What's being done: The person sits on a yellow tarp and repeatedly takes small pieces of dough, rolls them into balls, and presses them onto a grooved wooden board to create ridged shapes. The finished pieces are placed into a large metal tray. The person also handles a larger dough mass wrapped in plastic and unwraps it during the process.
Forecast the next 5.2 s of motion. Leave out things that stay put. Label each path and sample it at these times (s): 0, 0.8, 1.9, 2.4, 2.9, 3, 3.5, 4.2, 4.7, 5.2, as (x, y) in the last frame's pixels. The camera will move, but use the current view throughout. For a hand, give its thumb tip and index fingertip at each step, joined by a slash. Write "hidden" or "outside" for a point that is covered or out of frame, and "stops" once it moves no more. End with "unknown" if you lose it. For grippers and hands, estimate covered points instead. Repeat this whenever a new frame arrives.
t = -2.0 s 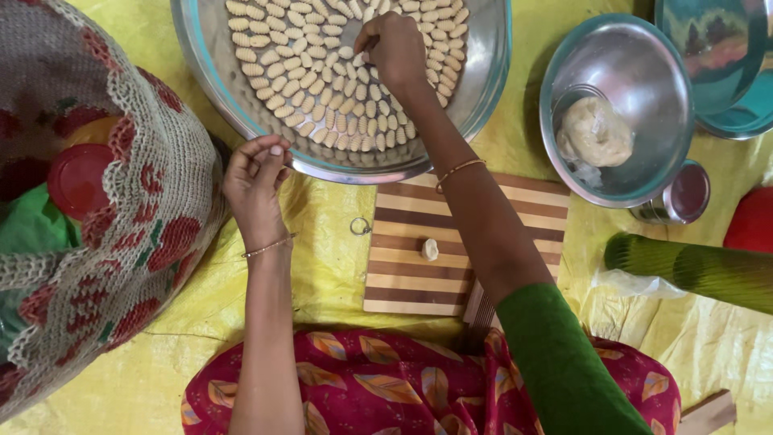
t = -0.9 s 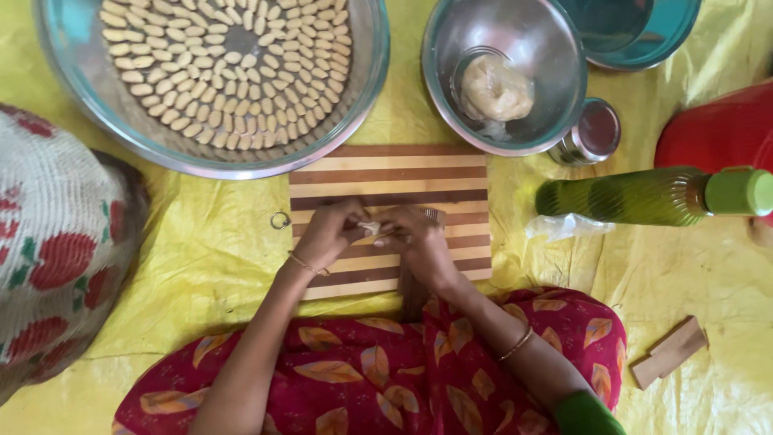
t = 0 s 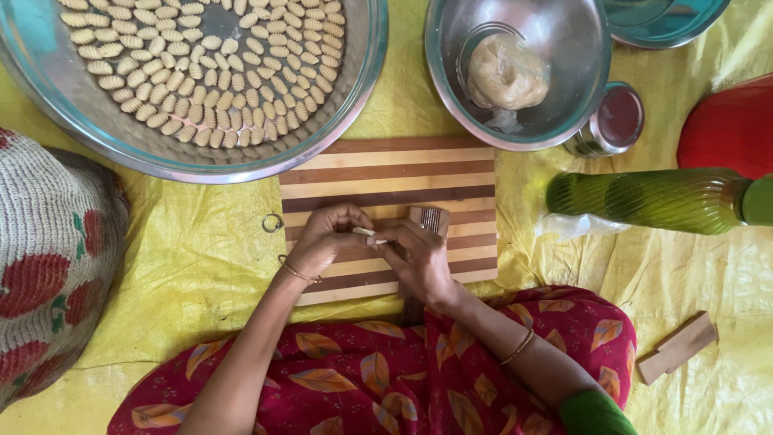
small dough piece: (366, 233) (357, 216) (340, 202) (321, 199) stops
small dough piece: hidden (398, 214) (399, 205) hidden hidden hidden hidden (452, 277) (451, 259) (429, 252)
left hand: (371, 241)/(370, 229) (358, 218)/(350, 207) (344, 204)/(345, 199) (381, 301)/(398, 250) outside/(475, 391) outside/(478, 413) outside/(446, 343) (400, 318)/(393, 311) (379, 318)/(417, 276) (413, 306)/(430, 285)
right hand: (379, 240)/(380, 238) (392, 222)/(396, 208) (401, 206)/(390, 194) (380, 350)/(375, 351) outside outside outside (453, 273)/(447, 273) (447, 260)/(441, 253) (425, 254)/(427, 247)

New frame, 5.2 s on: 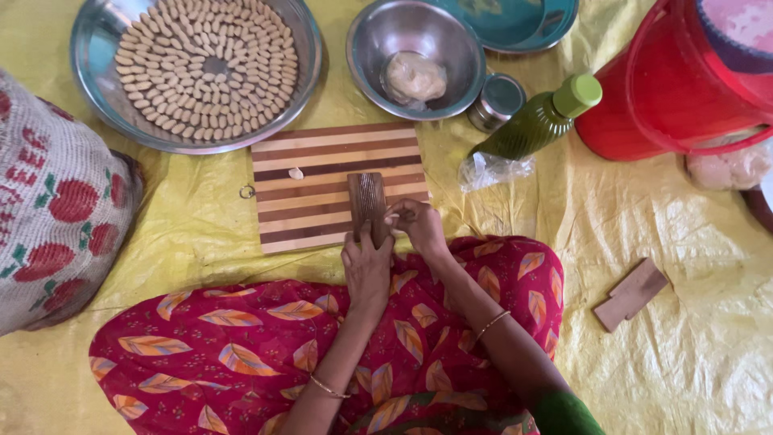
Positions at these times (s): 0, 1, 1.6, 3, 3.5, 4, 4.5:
grooved wooden board: (368, 214) (368, 213) (369, 213) (398, 219) stops
small dough piece: (391, 219) (377, 204) (372, 190) (261, 76) hidden hidden hidden
left hand: (381, 255)/(391, 236) (374, 246)/(385, 223) (382, 254)/(386, 226) (193, 142)/(195, 141) stops
right hand: (388, 220)/(389, 215) (374, 211)/(379, 192) (377, 180)/(375, 177) (271, 71)/(269, 67) (258, 85)/(260, 79) (267, 80)/(266, 80) (269, 85)/(274, 81)

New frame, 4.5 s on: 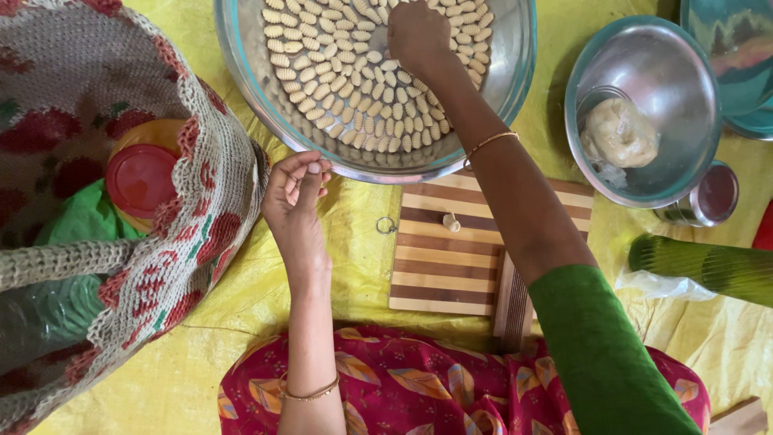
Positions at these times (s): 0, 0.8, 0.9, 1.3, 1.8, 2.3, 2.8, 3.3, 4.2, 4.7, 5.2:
small dough piece: (452, 222) (452, 222) (452, 222) (452, 222) (452, 222) (452, 222) (452, 222) (448, 277) (431, 269) (422, 264) (422, 264)
left hand: (314, 165)/(318, 159) (313, 167)/(316, 162) (312, 167)/(315, 163) (313, 166)/(316, 161) (313, 165)/(316, 160) (313, 166)/(316, 159) (319, 163)/(321, 157) (444, 265)/(449, 258) (452, 268)/(459, 245) outside/(576, 425) outside
right hand: (395, 41)/(403, 36) (397, 43)/(391, 46) (395, 38)/(393, 41) (414, 42)/(407, 46) (416, 49)/(415, 51) (407, 54)/(404, 52) (439, 197)/(448, 176) (453, 274)/(460, 264) (498, 323)/(499, 311) outside outside

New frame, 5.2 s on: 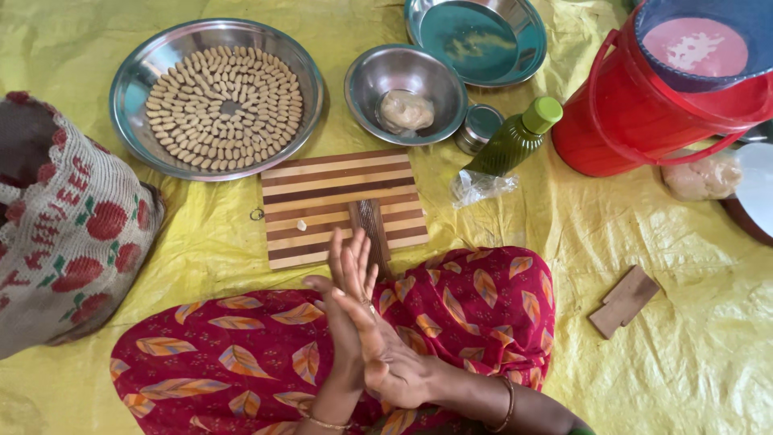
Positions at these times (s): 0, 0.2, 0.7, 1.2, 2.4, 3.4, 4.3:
small dough piece: hidden hidden hidden (350, 277) (367, 226) (362, 206) (369, 200)
left hand: (329, 281)/(332, 231) (322, 278)/(337, 227) (345, 267)/(380, 223) (303, 234)/(350, 209) (372, 250)/(364, 245) (369, 251)/(363, 248) (218, 172)/(219, 168)
right hand: (384, 353)/(348, 278) (391, 344)/(358, 267) (350, 263)/(383, 222) (358, 279)/(344, 266) (367, 229)/(367, 222) (366, 196)/(367, 193) (374, 203)/(374, 194)

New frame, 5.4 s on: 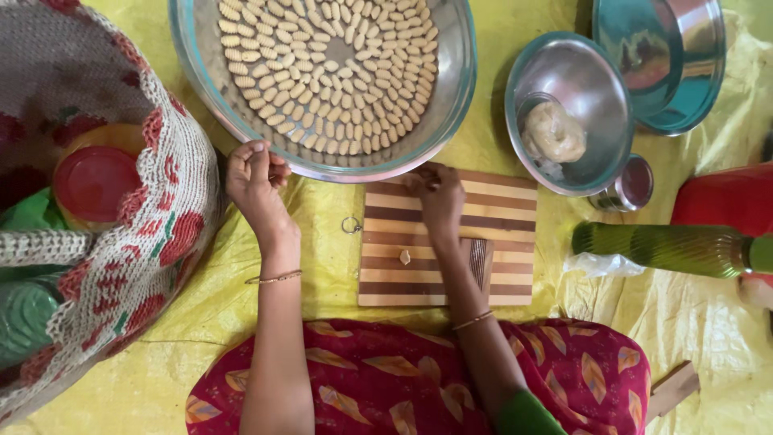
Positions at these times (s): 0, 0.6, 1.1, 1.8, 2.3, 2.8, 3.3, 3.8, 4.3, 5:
grooved wooden board: (476, 278) (476, 278) (476, 278) (476, 278) (476, 278) (476, 278) (476, 278) (476, 278) (476, 278) (449, 284)
small dough piece: (405, 256) (405, 256) (405, 256) (405, 256) (408, 284) hidden hidden hidden (483, 383) (471, 283)
small dough piece: (412, 180) (436, 181) (346, 55) hidden hidden hidden hidden hidden hidden hidden
left hand: (260, 146)/(263, 147) (259, 146)/(265, 146) (261, 151)/(268, 153) (255, 153)/(261, 153) (379, 215)/(379, 216) (475, 331)/(473, 303) outside/(561, 417) (493, 411)/(576, 386) (417, 301)/(419, 283) (446, 316)/(439, 317)
right hand: (408, 180)/(420, 167) (433, 182)/(441, 175) (351, 56)/(354, 44) (375, 107)/(373, 109) (411, 272)/(403, 270) (482, 361)/(483, 343) outside outside/(538, 431) (470, 358)/(460, 347) (463, 264)/(459, 258)

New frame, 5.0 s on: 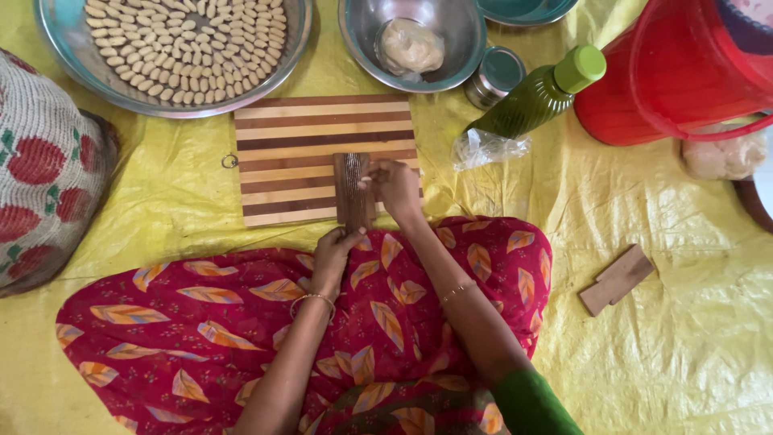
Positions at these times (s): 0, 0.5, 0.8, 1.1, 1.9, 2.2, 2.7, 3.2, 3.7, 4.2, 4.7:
small dough piece: (364, 182) (356, 175) (355, 166) (356, 163) (339, 105) (253, 38) (233, 23) (242, 24) (242, 36) hidden hidden
left hand: (364, 230)/(365, 237) (366, 230)/(364, 242) (366, 228)/(364, 238) (366, 232)/(366, 240) (162, 107)/(169, 102) (159, 120)/(160, 116) (157, 119)/(160, 113) (154, 120)/(156, 113) (150, 120)/(152, 112) (155, 124)/(155, 117) (325, 107)/(326, 106)
right hand: (368, 178)/(364, 173) (353, 181)/(363, 164) (358, 159)/(364, 154) (361, 149)/(364, 147) (346, 108)/(347, 106) (266, 43)/(265, 37) (244, 28)/(248, 23) (257, 26)/(249, 23) (253, 41)/(245, 39) (369, 100)/(364, 87) (443, 105)/(443, 95)

